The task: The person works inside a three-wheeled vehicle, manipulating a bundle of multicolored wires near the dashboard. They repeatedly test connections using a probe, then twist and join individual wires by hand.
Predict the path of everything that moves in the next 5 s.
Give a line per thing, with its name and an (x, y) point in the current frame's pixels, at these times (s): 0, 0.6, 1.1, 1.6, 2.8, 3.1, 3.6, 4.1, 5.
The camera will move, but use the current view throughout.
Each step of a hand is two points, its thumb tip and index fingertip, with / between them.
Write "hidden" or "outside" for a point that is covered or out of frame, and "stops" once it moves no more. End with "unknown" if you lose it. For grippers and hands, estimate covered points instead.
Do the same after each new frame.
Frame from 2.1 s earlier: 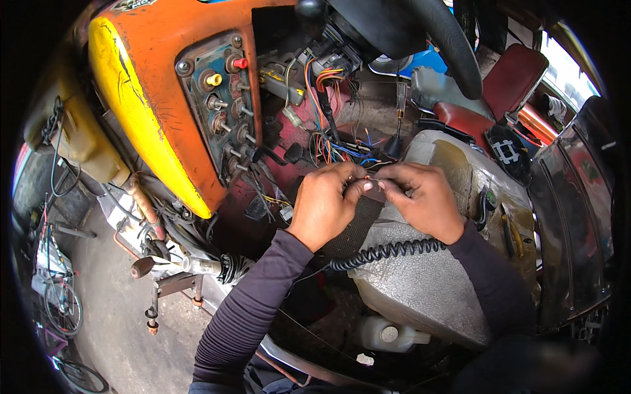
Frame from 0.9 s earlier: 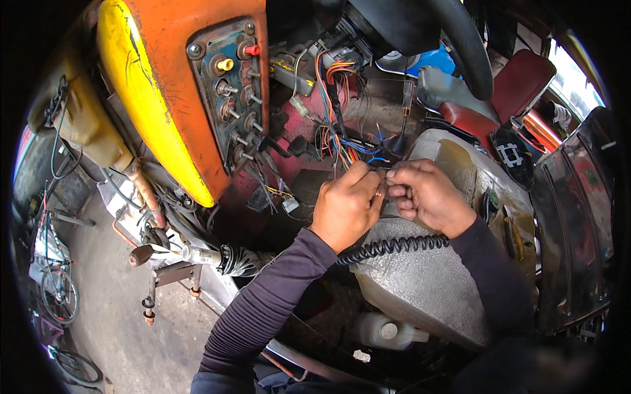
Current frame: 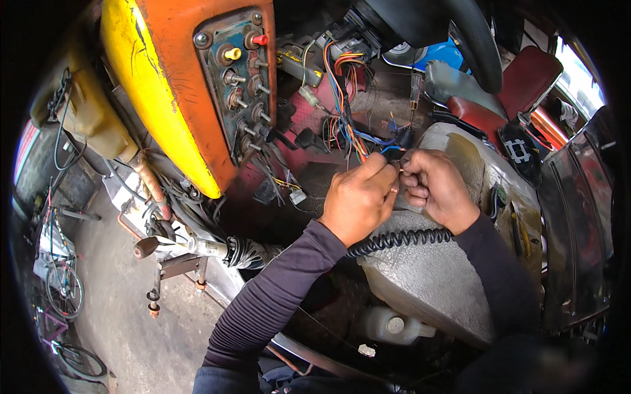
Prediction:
thin gray jumper wire: hidden hidden hidden hidden (315, 239) (321, 219) (275, 282) (317, 258) (295, 273)
left hand: (389, 180)/(393, 169) (383, 176)/(385, 168) (377, 174)/(380, 165) (377, 173)/(378, 165) (310, 203)/(321, 197) (317, 172)/(328, 176) (349, 225)/(355, 215) (387, 185)/(389, 179) (385, 179)/(390, 181)
right hand: (409, 166)/(405, 168) (401, 173)/(400, 162) (403, 177)/(398, 159) (407, 166)/(401, 150) (385, 170)/(383, 166) (373, 162)/(373, 161) (394, 164)/(391, 164) (398, 177)/(393, 169) (411, 191)/(396, 170)

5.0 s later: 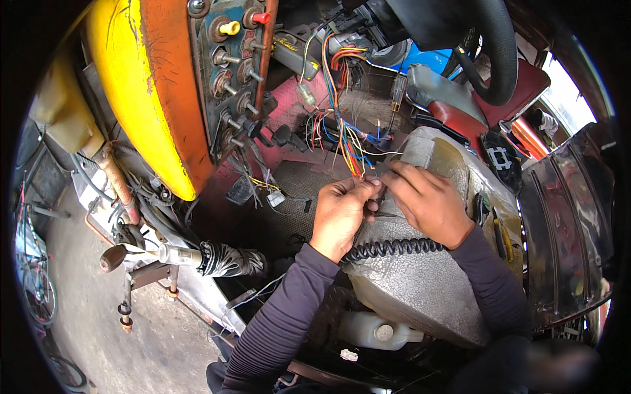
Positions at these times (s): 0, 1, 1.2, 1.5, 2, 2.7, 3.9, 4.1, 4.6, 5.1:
multicolored wire bundle: (349, 144) (352, 145) (350, 142) (351, 144) (351, 143) (351, 144) (333, 144) stops
test probe with black coiled cord: (479, 209) (479, 209) (479, 209) (479, 209) (479, 209) (479, 209) (452, 209) (405, 236) (391, 202) (382, 195)
thin gray jumper wire: (276, 281) (287, 273) (286, 274) (288, 272) (292, 270) (292, 268) (292, 218) stops
left hand: (374, 183)/(378, 184) (382, 190)/(388, 186) (380, 188)/(385, 184) (380, 187)/(384, 184) (381, 188)/(385, 184) (382, 190)/(383, 185) (274, 189)/(275, 170) (283, 163)/(284, 133) (379, 3)/outside outside
right hand: (401, 196)/(388, 174) (397, 183)/(396, 193) (407, 182)/(403, 173) (403, 194)/(398, 186) (393, 185)/(395, 186) (396, 193)/(395, 181) (451, 184)/(446, 153) (383, 210)/(392, 196) (373, 216)/(369, 157) (365, 205)/(351, 161)

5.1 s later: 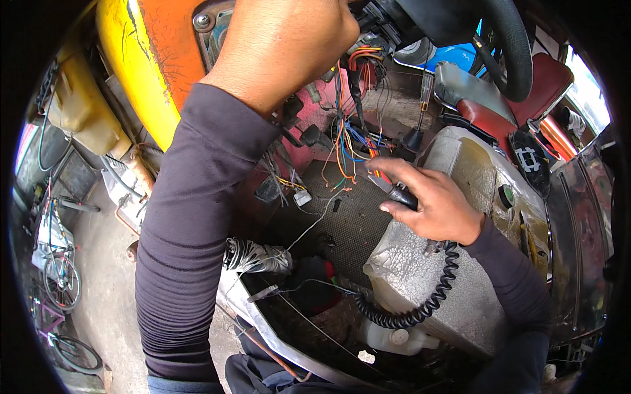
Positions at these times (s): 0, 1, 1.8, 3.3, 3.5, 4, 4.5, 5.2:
test probe with black coiled cord: (402, 197) (412, 193) (365, 234) (378, 248) (397, 247) (397, 238) (386, 248) (367, 238)
right hand: (387, 207)/(372, 162) (388, 202)/(379, 164) (335, 200)/(341, 201) (349, 210)/(356, 212) (369, 210)/(383, 200) (370, 199)/(383, 190) (356, 216)/(368, 208) (335, 209)/(344, 215)

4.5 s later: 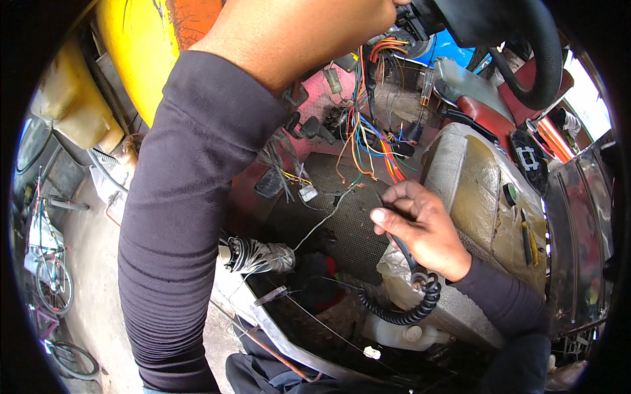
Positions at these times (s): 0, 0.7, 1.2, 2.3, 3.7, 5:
test probe with black coiled cord: (402, 246) (381, 235) (375, 231) (445, 194) (438, 193) (439, 194)
right hand: (374, 213)/(383, 205) (349, 205)/(356, 211) (344, 198)/(349, 211) (413, 184)/(411, 155) (407, 178)/(402, 162) (409, 179)/(404, 164)

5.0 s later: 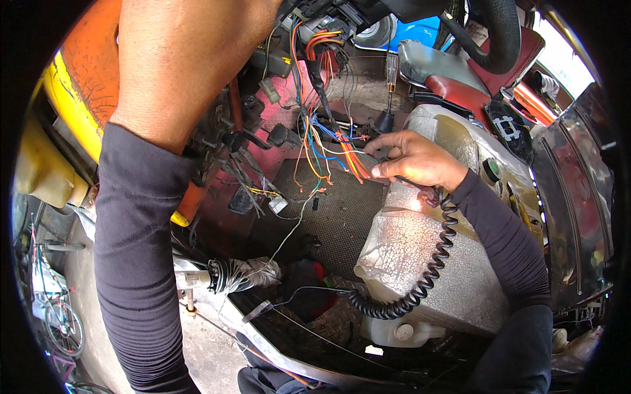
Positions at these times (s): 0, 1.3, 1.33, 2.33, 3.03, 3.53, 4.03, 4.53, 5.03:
test probe with black coiled cord: (410, 183) (408, 183) (411, 183) (407, 181) (410, 181) (414, 182) (473, 158) (483, 178) (492, 191)
thin gray jumper wire: (294, 227) (294, 227) (294, 227) (294, 227) (294, 227) (294, 227) (294, 227) (310, 193) (325, 201)
left hand: outside outside outside outside outside outside (254, 192)/(246, 171) (319, 194)/(320, 188) (332, 201)/(336, 195)
right hand: (374, 174)/(368, 159) (374, 178)/(365, 160) (376, 178)/(368, 160) (375, 174)/(367, 158) (376, 174)/(368, 157) (378, 174)/(369, 157) (445, 159)/(440, 129) (463, 161)/(464, 137) (349, 197)/(349, 201)

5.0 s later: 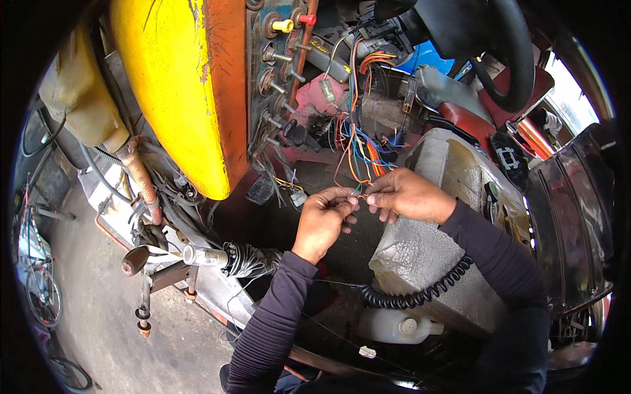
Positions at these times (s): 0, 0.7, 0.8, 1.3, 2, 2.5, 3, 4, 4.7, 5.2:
multicolored wire bundle: (361, 150) (364, 150) (362, 150) (367, 148) (362, 147) (361, 144) (356, 137) (359, 142) (371, 134) (357, 147)
thin gray jumper wire: (347, 200) (353, 199) (352, 197) (285, 280) hidden hidden hidden (327, 221) (287, 248) hidden
left hand: (354, 201)/(356, 197) (360, 189)/(362, 202) (363, 190)/(364, 202) (365, 206)/(362, 202) (324, 166)/(322, 175) (352, 161)/(339, 167) (356, 164)/(346, 169) (342, 160)/(344, 165) (356, 148)/(350, 147) (327, 155)/(320, 157)
right hand: (370, 199)/(368, 203) (373, 207)/(371, 199) (373, 194)/(371, 200) (371, 197)/(370, 203) (383, 191)/(378, 190) (380, 181)/(372, 184) (370, 166)/(366, 177) (365, 174)/(362, 182) (377, 168)/(377, 173) (390, 170)/(388, 177)

